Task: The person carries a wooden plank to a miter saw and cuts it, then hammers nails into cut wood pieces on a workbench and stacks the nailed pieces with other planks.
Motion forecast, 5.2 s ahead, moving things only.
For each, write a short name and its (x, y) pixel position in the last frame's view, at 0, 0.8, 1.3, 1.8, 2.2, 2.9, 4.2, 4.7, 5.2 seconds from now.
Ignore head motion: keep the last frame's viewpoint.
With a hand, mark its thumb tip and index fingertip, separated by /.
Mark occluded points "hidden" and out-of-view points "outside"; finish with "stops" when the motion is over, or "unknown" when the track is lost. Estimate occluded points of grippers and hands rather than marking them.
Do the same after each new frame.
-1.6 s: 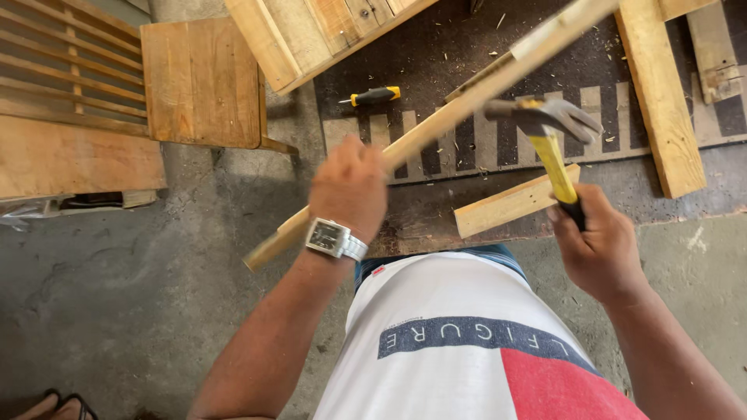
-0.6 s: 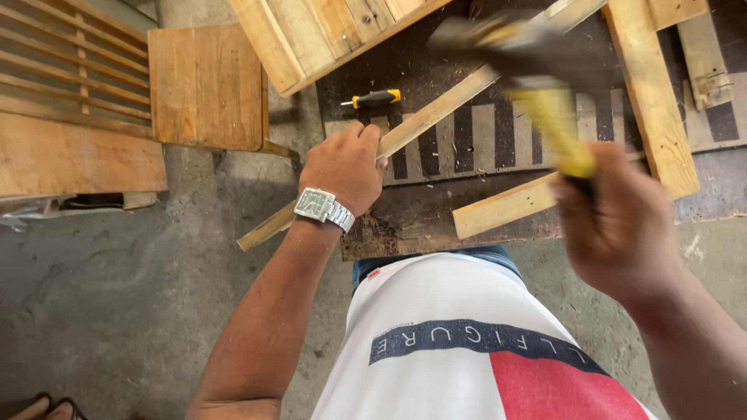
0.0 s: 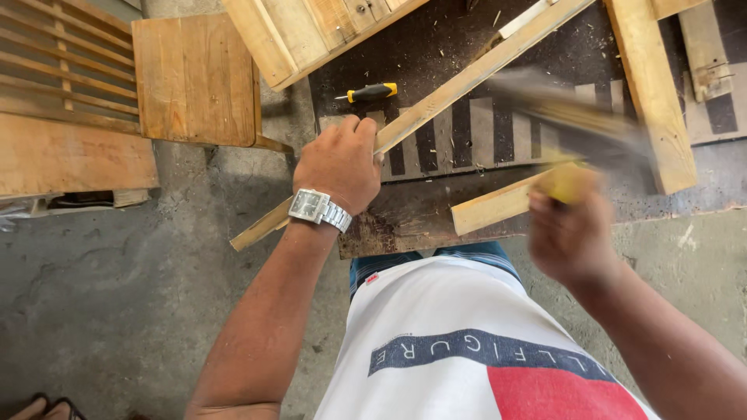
claw hammer with yellow and black handle: (565, 169) (485, 147) (557, 205) (537, 205) (568, 202) (628, 168) (606, 128) (594, 156) (594, 156)
slatted wooden panel with two long legs: (479, 72) (482, 68) (458, 71) (457, 77) (467, 79) (510, 70) (502, 66) (475, 84) (454, 116)
left hand: (377, 156)/(367, 141) (373, 152)/(366, 134) (340, 113)/(314, 113) (392, 173)/(368, 120) (422, 229)/(410, 167) (404, 177)/(377, 161) (393, 153)/(364, 141) (351, 125)/(322, 139) (354, 150)/(336, 148)
right hand: (528, 183)/(535, 177) (505, 190)/(516, 186) (542, 239)/(547, 243) (529, 239)/(534, 242) (556, 236)/(559, 240) (633, 209)/(631, 207) (625, 162)/(628, 145) (551, 206)/(565, 167) (570, 222)/(560, 214)

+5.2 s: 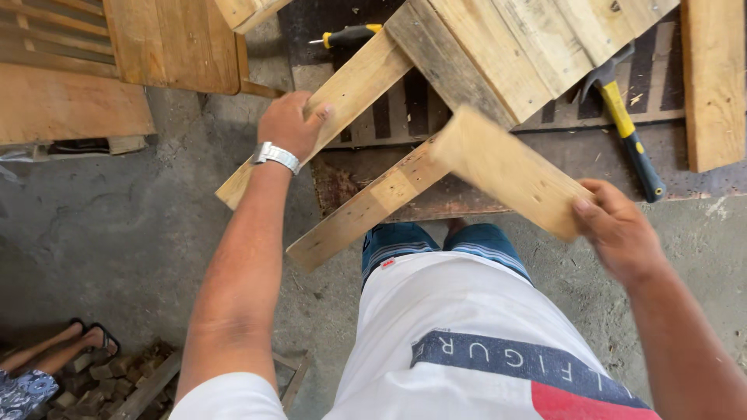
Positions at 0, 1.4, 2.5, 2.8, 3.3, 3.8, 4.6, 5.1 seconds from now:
slatted wooden panel with two long legs: (449, 64) (451, 85) (454, 85) (448, 79) stops
short wooden plank with nail holes: (514, 173) (387, 123) (387, 121) (407, 109) (552, 110) (545, 124) stops
left hand: (329, 105)/(310, 101) (335, 86)/(332, 70) (336, 83)/(334, 69) (312, 87)/(305, 63) (331, 151)/(292, 111) stops
right hand: (573, 200)/(564, 189) (430, 164)/(427, 156) (437, 160)/(429, 153) (464, 151)/(450, 145) (578, 173)/(557, 167) (554, 187)/(538, 179) (545, 181)/(530, 173) (544, 182)/(531, 172)

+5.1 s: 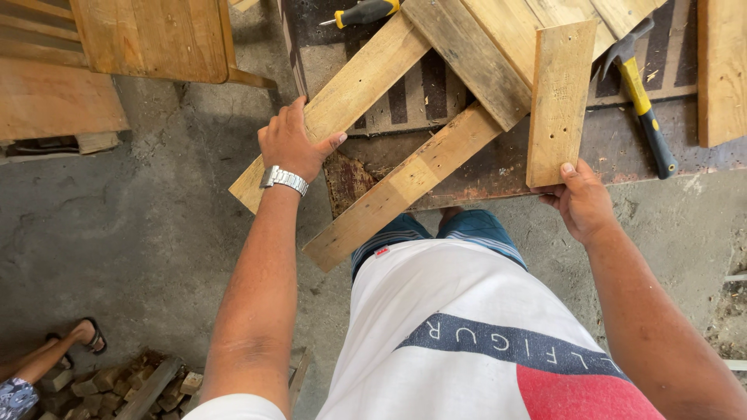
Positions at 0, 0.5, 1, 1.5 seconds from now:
right hand: (566, 164)/(550, 154) (565, 164)/(549, 158) (560, 161)/(548, 156) (583, 189)/(606, 151)

